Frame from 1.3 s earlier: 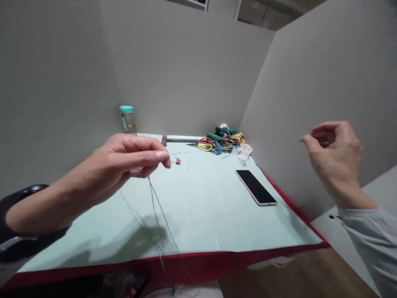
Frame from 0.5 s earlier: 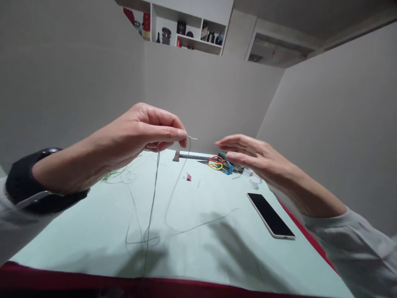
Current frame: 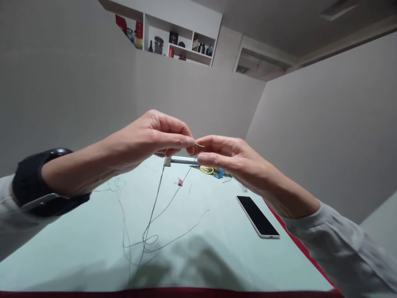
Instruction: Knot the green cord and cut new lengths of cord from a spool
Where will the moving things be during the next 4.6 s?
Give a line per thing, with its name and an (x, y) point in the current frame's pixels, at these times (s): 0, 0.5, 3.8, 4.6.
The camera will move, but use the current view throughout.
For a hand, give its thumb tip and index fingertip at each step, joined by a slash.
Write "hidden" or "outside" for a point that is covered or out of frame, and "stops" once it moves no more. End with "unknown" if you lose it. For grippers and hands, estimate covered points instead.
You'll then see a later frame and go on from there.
thin green cord: (160, 182) (195, 139) (181, 204) (193, 193)
left hand: (194, 144)/(193, 155) (191, 143)/(187, 153) (139, 160)/(131, 163) (206, 166)/(202, 169)
right hand: (191, 159)/(190, 154) (254, 137)/(260, 143) (308, 84)/(306, 93) (200, 161)/(199, 157)

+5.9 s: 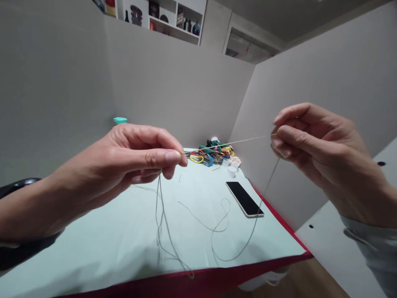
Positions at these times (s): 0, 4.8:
thin green cord: (195, 150) (153, 200)
left hand: (187, 161)/(184, 164) (125, 175)/(111, 182)
right hand: (269, 130)/(277, 129) (217, 156)/(221, 164)

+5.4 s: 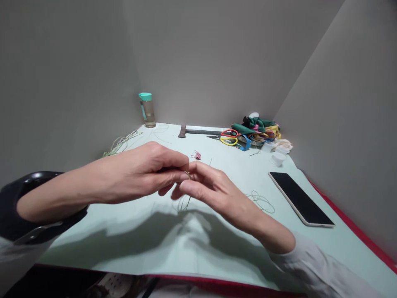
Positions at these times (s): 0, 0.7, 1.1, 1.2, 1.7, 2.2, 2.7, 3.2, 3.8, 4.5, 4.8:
thin green cord: (185, 201) (199, 183) (198, 189) (198, 191) (196, 187) (205, 165) (205, 163) (205, 167) (212, 166) (203, 189) (198, 183)
left hand: (192, 176)/(180, 197) (192, 163)/(183, 180) (199, 174)/(198, 176) (201, 175)/(199, 179) (196, 170)/(191, 178) (188, 166)/(181, 172) (185, 170)/(177, 173) (185, 172)/(180, 181) (185, 172)/(175, 184) (195, 180)/(190, 190) (198, 179)/(195, 191)
right hand: (176, 180)/(176, 182) (202, 170)/(206, 181) (199, 175)/(202, 189) (198, 178)/(201, 192) (200, 176)/(203, 190) (215, 163)/(218, 181) (224, 158)/(228, 172) (228, 157)/(234, 171) (253, 148)/(265, 162) (205, 177)/(200, 173) (193, 181)/(200, 190)

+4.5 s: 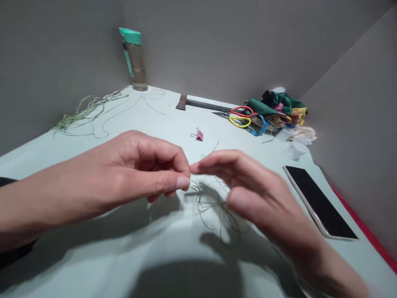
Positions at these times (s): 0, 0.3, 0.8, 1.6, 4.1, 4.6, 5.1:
thin green cord: (208, 203) (198, 186) (207, 180) (207, 178) (312, 170) (364, 250) outside
left hand: (195, 181)/(182, 201) (200, 179)/(192, 201) (199, 162)/(196, 181) (196, 170)/(193, 185) unknown
right hand: (217, 183)/(204, 169) (191, 186)/(200, 199) (203, 192)/(215, 196) (209, 189)/(224, 192) outside outside unknown

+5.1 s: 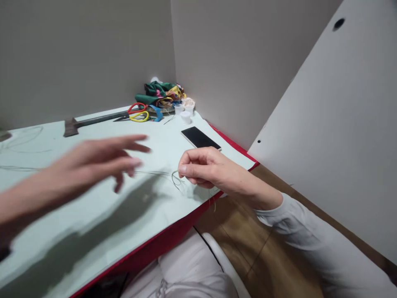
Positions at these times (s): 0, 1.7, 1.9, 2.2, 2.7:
thin green cord: (161, 173) (88, 217) (73, 214) (83, 214) (71, 259)
right hand: (179, 175)/(186, 180) (105, 232)/(113, 250) (87, 254)/(90, 278) (85, 264)/(91, 286) (111, 225)/(120, 247)

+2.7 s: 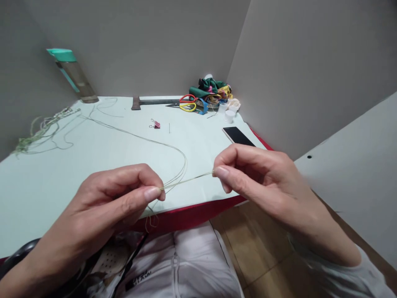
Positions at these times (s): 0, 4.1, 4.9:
thin green cord: (185, 180) (96, 281) (38, 243)
right hand: (214, 167)/(220, 183) (130, 263)/(116, 247) (109, 187)/(94, 209)

